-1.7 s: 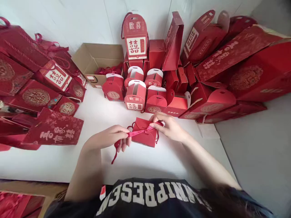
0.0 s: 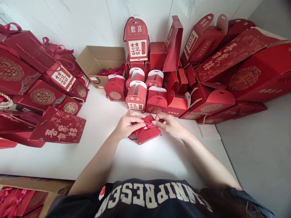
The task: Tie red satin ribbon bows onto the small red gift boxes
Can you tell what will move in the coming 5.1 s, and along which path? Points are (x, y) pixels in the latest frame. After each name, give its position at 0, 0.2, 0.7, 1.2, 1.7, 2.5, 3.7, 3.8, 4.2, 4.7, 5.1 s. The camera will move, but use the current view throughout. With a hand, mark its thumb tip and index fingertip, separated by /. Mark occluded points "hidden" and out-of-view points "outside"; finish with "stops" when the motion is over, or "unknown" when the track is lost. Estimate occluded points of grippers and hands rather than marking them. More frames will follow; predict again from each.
small red gift box: (146, 131) (146, 131) (145, 131) (143, 132) (143, 132) (142, 132) stops
red satin ribbon: (147, 127) (147, 126) (148, 127) (144, 127) (143, 127) (141, 129) (141, 127) (140, 127) (142, 126) (142, 127) (140, 127)
left hand: (145, 126)/(146, 126) (146, 127)/(145, 125) (145, 127)/(146, 124) (145, 130)/(147, 124) (145, 130)/(146, 127) (136, 131)/(136, 134) (131, 132)/(132, 137) (134, 131)/(136, 134) (142, 126)/(141, 127) (142, 130)/(145, 126) (141, 131)/(144, 127)
right hand: (153, 122)/(158, 126) (152, 122)/(158, 126) (156, 128)/(154, 132) (148, 127)/(142, 127) (147, 127)/(138, 127) (152, 129)/(157, 131) (151, 122)/(156, 125) (151, 122)/(155, 125) (150, 122)/(154, 125) (147, 128)/(142, 128) (144, 126)/(137, 124)

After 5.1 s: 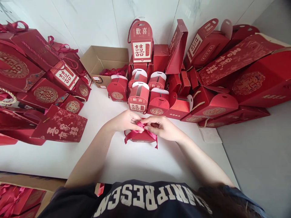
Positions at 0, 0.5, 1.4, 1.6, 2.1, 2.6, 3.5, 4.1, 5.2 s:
left hand: (143, 132)/(146, 129) (145, 127)/(144, 130) (144, 127)/(140, 125) (143, 124)/(138, 124) (143, 130)/(141, 126) (139, 127)/(143, 129) (139, 127)/(140, 131) (138, 126)/(133, 129) (137, 127)/(135, 132)
right hand: (146, 128)/(139, 125) (147, 128)/(149, 126) (144, 126)/(145, 126) (145, 127)/(145, 128) (146, 128)/(145, 128) (146, 127)/(145, 129) (143, 127)/(142, 127) (144, 129)/(143, 128) (145, 130)/(146, 131)

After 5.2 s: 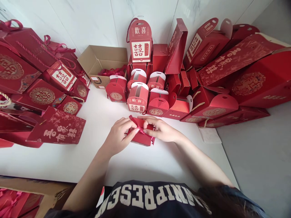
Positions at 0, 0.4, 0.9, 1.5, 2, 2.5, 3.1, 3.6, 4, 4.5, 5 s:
red satin ribbon: (142, 131) (141, 130) (141, 130) (141, 131) (142, 132) (140, 131) (140, 130) (138, 128) stops
left hand: (137, 128)/(135, 133) (131, 129)/(129, 134) (128, 125)/(130, 125) (139, 134)/(132, 133) (140, 132)/(135, 136) (134, 123)/(131, 133) (137, 127)/(130, 136) (128, 127)/(131, 116) (128, 130)/(136, 129) (130, 123)/(128, 129) (135, 122)/(127, 130)
right hand: (145, 132)/(146, 132) (152, 130)/(154, 131) (153, 125)/(149, 123) (148, 130)/(150, 133) (147, 128)/(150, 133) (149, 128)/(151, 132) (149, 126)/(153, 131) (150, 122)/(147, 120) (146, 131)/(147, 128) (147, 126)/(152, 133) (148, 127)/(154, 134)

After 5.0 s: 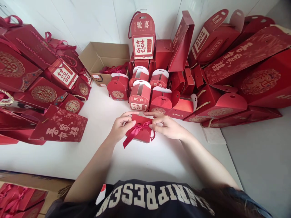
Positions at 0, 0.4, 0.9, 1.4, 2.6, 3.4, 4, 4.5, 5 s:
small red gift box: (141, 129) (142, 129) (144, 132) (144, 132) (147, 133) (146, 130) (147, 127) (148, 128) (145, 126)
red satin ribbon: (140, 127) (140, 127) (145, 130) (143, 131) (146, 132) (147, 127) (148, 126) (149, 125) (144, 123)
left hand: (136, 121)/(128, 129) (136, 121)/(129, 129) (137, 120)/(133, 131) (140, 123)/(132, 132) (148, 135)/(135, 133) (134, 129)/(133, 138) (134, 134)/(131, 144) (146, 124)/(143, 123) (141, 115)/(134, 124)
right hand: (149, 126)/(156, 133) (150, 128)/(158, 134) (159, 119)/(157, 123) (151, 127)/(158, 135) (146, 122)/(153, 127) (155, 128)/(158, 135) (153, 115)/(158, 125) (152, 118)/(158, 123) (152, 118)/(157, 124)

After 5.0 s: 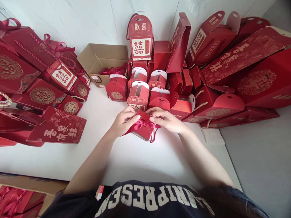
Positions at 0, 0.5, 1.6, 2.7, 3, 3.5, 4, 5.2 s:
small red gift box: (143, 127) (143, 128) (142, 130) (140, 129) (142, 128) (140, 126) (136, 126) (141, 136)
red satin ribbon: (143, 124) (143, 125) (140, 126) (138, 125) (140, 125) (139, 123) (137, 124) (143, 134)
left hand: (140, 116)/(133, 125) (138, 118)/(126, 124) (136, 121)/(127, 131) (134, 120)/(126, 129) (134, 118)/(128, 130) (135, 119)/(128, 128) (136, 123)/(127, 126) (141, 136)/(137, 135)
right hand: (151, 119)/(155, 125) (149, 120)/(158, 126) (154, 120)/(156, 121) (153, 128)/(160, 124) (168, 120)/(168, 119) (138, 159)/(126, 140) (147, 150)/(140, 149) (148, 127)/(149, 129)

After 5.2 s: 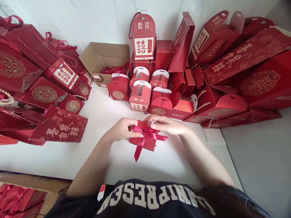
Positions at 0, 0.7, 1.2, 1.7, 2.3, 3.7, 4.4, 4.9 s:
small red gift box: (144, 136) (144, 135) (144, 134) (146, 137) (144, 129) (146, 130) (146, 131) (143, 132)
red satin ribbon: (145, 134) (144, 134) (144, 132) (146, 135) (143, 129) (144, 127) (143, 129) (140, 132)
left hand: (143, 135)/(139, 134) (143, 137)/(135, 135) (143, 137)/(137, 134) (145, 142)/(131, 136) (140, 133)/(127, 131) (140, 122)/(139, 121) (138, 150)/(145, 116) (141, 148)/(146, 119)
right hand: (151, 126)/(151, 129) (153, 130)/(162, 133) (153, 127)/(161, 132) (151, 125)/(153, 132) (152, 125)/(160, 130) (154, 117)/(152, 115) (155, 127)/(150, 125) (148, 133)/(146, 130)

